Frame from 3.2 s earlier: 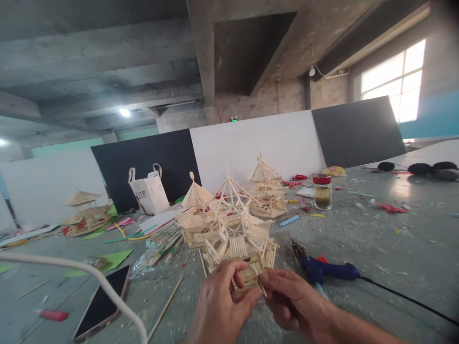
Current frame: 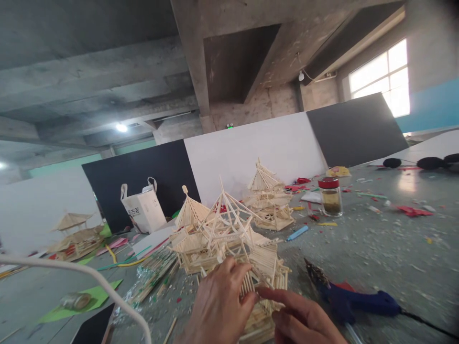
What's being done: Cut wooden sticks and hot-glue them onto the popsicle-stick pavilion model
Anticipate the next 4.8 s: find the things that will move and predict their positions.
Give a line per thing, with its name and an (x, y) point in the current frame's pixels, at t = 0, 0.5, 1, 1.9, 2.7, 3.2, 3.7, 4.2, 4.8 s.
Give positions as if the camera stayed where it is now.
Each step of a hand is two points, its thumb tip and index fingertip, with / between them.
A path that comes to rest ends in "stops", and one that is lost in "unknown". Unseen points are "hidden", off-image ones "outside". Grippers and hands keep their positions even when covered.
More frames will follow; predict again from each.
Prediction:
long wooden stick: (170, 332) (170, 332) (170, 332) outside (204, 324) (211, 330) (217, 313) (211, 322) (203, 333)
left hand: (248, 292)/(254, 269) (248, 294)/(255, 273) (254, 296)/(260, 278) outside (214, 325)/(217, 323) (221, 330)/(226, 333) (226, 315)/(229, 314) (235, 312)/(240, 313) (214, 332)/(219, 330)

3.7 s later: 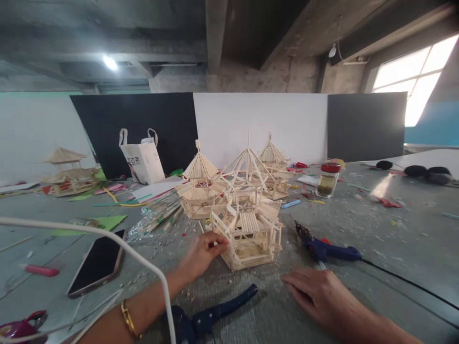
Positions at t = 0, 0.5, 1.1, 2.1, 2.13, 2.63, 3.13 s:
long wooden stick: (218, 244) (213, 248) (206, 254) (193, 262) (194, 263) (190, 276) (190, 276)
short wooden stick piece: hidden hidden hidden (266, 269) (266, 269) (278, 290) (280, 282)
left hand: (226, 245)/(228, 246) (233, 245)/(235, 247) (216, 254)/(219, 254) (190, 262)/(193, 262) (189, 264)/(192, 262) (221, 291)/(225, 291) (283, 280)/(276, 289)

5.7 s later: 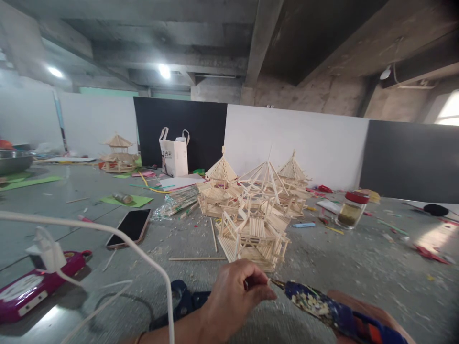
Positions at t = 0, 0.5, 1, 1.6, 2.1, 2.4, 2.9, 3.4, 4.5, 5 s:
blue hot glue gun: hidden (339, 287) (307, 274) (302, 268) (319, 270) (328, 271) (344, 273) stops
short wooden stick piece: (267, 281) (266, 281) (259, 276) (259, 275) (258, 276) (259, 274) (266, 263) (267, 245) (263, 227) (265, 227)
left hand: (277, 291)/(268, 289) (277, 284)/(266, 284) (266, 271)/(259, 282) (268, 276)/(257, 278) (268, 272)/(257, 278) (266, 269)/(258, 280) (268, 253)/(264, 265) (268, 238)/(264, 245) (253, 220)/(266, 219) (255, 221)/(266, 224)

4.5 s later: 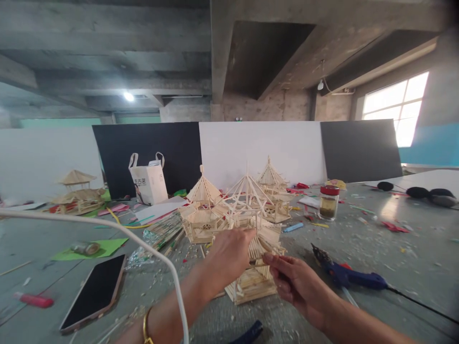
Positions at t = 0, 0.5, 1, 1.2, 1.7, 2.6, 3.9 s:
left hand: (247, 244)/(261, 239) (249, 244)/(262, 243) (246, 251)/(261, 252) (246, 251)/(262, 249) (244, 251)/(263, 245) stops
right hand: (266, 255)/(275, 270) (264, 254)/(275, 270) (262, 250)/(272, 271) (260, 248)/(270, 272) (260, 248)/(269, 272) (258, 247)/(270, 269) (262, 251)/(269, 270)

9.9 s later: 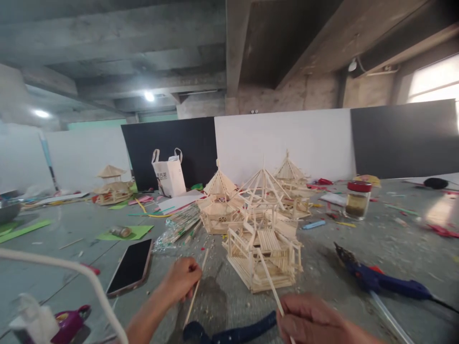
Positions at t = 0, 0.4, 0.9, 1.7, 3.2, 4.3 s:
long wooden stick: (275, 295) (300, 283) (301, 280) (301, 279) (299, 279) (297, 290)
left hand: (200, 273)/(199, 280) (203, 272)/(201, 280) (205, 272)/(202, 279) (206, 272)/(202, 280) (287, 253)/(286, 256) (289, 261)/(291, 261)
right hand: (277, 310)/(290, 339) (290, 273)/(293, 293) (291, 270)/(294, 289) (292, 271)/(293, 288) (291, 263)/(294, 285) (287, 277)/(296, 304)

